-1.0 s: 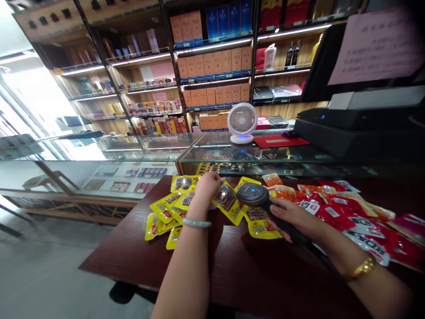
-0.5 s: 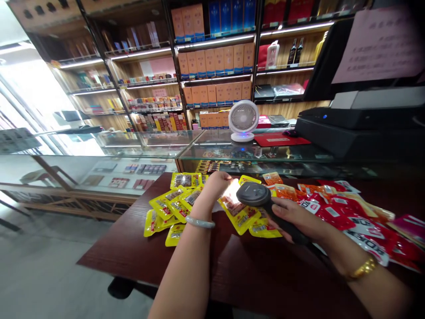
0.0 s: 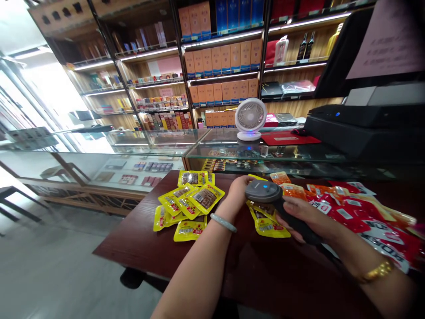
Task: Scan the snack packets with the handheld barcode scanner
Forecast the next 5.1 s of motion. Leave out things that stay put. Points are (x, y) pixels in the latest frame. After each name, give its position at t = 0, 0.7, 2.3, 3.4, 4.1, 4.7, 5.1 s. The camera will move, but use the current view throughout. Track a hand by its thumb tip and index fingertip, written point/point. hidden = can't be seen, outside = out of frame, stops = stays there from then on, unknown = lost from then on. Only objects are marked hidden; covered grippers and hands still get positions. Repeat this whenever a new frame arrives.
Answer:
black handheld barcode scanner: (278, 203) (271, 209) (271, 208) (259, 244) (254, 250) (242, 251) (249, 246)
yellow snack packet: (205, 198) (225, 194) (260, 186) (272, 201) stops
yellow snack packet: hidden hidden (193, 200) (219, 211) (239, 243) stops
yellow snack packet: (188, 204) (188, 204) (188, 204) (188, 204) (188, 204) (184, 206) (209, 217)
left hand: (257, 184)/(256, 182) (224, 178)/(220, 179) (252, 180)/(249, 169) (208, 212)/(204, 209) (203, 217)/(201, 208) (175, 210)/(168, 205) (198, 223)/(189, 220)
right hand: (281, 204)/(275, 210) (275, 210)/(263, 210) (274, 207)/(272, 219) (258, 246)/(255, 255) (253, 253)/(248, 255) (241, 253)/(237, 256) (248, 251)/(242, 252)

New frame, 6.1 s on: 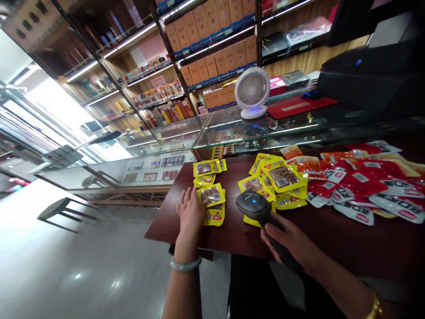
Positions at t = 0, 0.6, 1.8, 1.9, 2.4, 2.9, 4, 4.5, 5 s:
black handheld barcode scanner: (264, 221) (265, 222) (266, 219) (264, 221) (269, 219) (291, 202) (241, 220) (260, 210) (287, 193)
yellow snack packet: (211, 195) (224, 195) (252, 184) (252, 184) (252, 184) (252, 184) (252, 184) hidden hidden
yellow snack packet: (214, 215) (214, 215) (217, 207) (219, 209) (229, 204) (264, 170) (271, 172) stops
yellow snack packet: (192, 203) (192, 203) (192, 203) (192, 203) (192, 203) (192, 203) (201, 204) (228, 192) hidden
left hand: (204, 200)/(198, 189) (221, 205)/(209, 199) (217, 211)/(205, 207) (219, 214)/(207, 212) (228, 208)/(217, 208) (256, 183)/(248, 173) (206, 205)/(195, 204) (222, 193)/(216, 190) unknown
right hand: (263, 223)/(263, 229) (263, 225)/(261, 227) (263, 222)/(262, 225) (262, 223)/(261, 226) (269, 222)/(266, 226) (290, 204)/(289, 213) (239, 222)/(237, 223) (259, 212)/(257, 216) (286, 193)/(284, 204)

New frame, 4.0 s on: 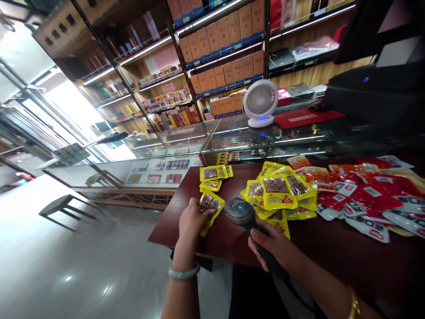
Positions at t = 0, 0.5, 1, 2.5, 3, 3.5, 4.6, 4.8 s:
black handheld barcode scanner: (251, 227) (271, 218) (299, 202) (257, 178) (260, 181) (245, 176) (252, 175) (254, 174)
yellow snack packet: (210, 208) (237, 197) hidden hidden hidden (259, 169) (259, 169) hidden
yellow snack packet: (211, 173) (211, 173) (211, 173) (211, 173) (211, 173) (211, 173) (224, 168) (224, 169)
left hand: (213, 210)/(201, 208) (230, 198)/(223, 194) unknown
right hand: (250, 229)/(246, 230) (270, 219)/(267, 224) (298, 202)/(296, 213) (256, 172)/(252, 181) (259, 175)/(257, 184) (239, 167)/(241, 177) (249, 168)/(248, 177) (251, 165)/(250, 176)

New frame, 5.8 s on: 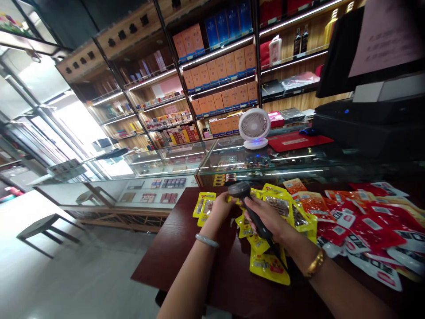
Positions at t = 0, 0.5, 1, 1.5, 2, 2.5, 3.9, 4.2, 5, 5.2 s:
black handheld barcode scanner: (248, 206) (247, 206) (246, 209) (246, 208) (246, 209) (246, 212) (280, 197) (277, 202) (265, 212) (265, 212)
yellow snack packet: (233, 198) (242, 206) stops
yellow snack packet: (207, 211) (216, 213) (218, 202) (236, 212) hidden hidden hidden hidden hidden hidden
yellow snack packet: (201, 203) (201, 203) (201, 203) (201, 203) (206, 204) (222, 195) (257, 203) (259, 194) (217, 200) (211, 201)
left hand: (233, 198)/(231, 194) (214, 212)/(203, 208) (216, 205)/(206, 202) (239, 212)/(239, 206) (205, 207)/(195, 209) (214, 198)/(213, 201) (246, 201)/(241, 210) (243, 195)/(239, 199) unknown
right hand: (244, 197)/(245, 206) (243, 200)/(247, 209) (241, 203)/(244, 211) (241, 202)/(242, 211) (241, 204)/(243, 212) (242, 209)/(242, 216) (277, 192)/(280, 203) (274, 199)/(277, 209) (263, 213)/(265, 220) (264, 212)/(267, 221)

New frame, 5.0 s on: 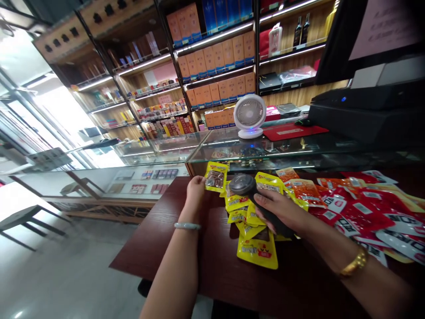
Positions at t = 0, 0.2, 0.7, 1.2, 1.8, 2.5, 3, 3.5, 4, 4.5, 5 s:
black handheld barcode scanner: (254, 196) (254, 196) (257, 193) (262, 188) (261, 189) (261, 190) (262, 187) (261, 190) (261, 191) (261, 191) (258, 194)
yellow snack packet: hidden hidden hidden hidden (234, 188) (238, 191) (230, 185) (209, 182) (208, 185) (213, 193) (213, 193)
yellow snack packet: hidden hidden (231, 189) (229, 186) (197, 188) (191, 196) stops
right hand: (253, 195)/(254, 204) (253, 195)/(256, 205) (255, 192)/(257, 201) (260, 186)/(263, 198) (259, 187)/(263, 199) (259, 187)/(261, 198) (260, 185)/(264, 197) (259, 188)/(262, 198) (259, 187)/(262, 198) (259, 188)/(262, 199) (256, 193)/(255, 200)

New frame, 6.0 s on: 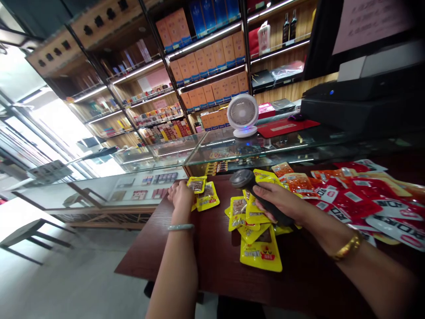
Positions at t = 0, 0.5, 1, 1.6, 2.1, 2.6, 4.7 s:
yellow snack packet: hidden hidden hidden (239, 216) (240, 216) (223, 207) hidden
yellow snack packet: (238, 208) (238, 207) (221, 198) (200, 198) stops
left hand: (189, 189)/(188, 183) (234, 197)/(229, 198) (213, 183)/(211, 186) (194, 182)/(185, 179) (240, 216)/(233, 207) (218, 188)/(216, 192) unknown

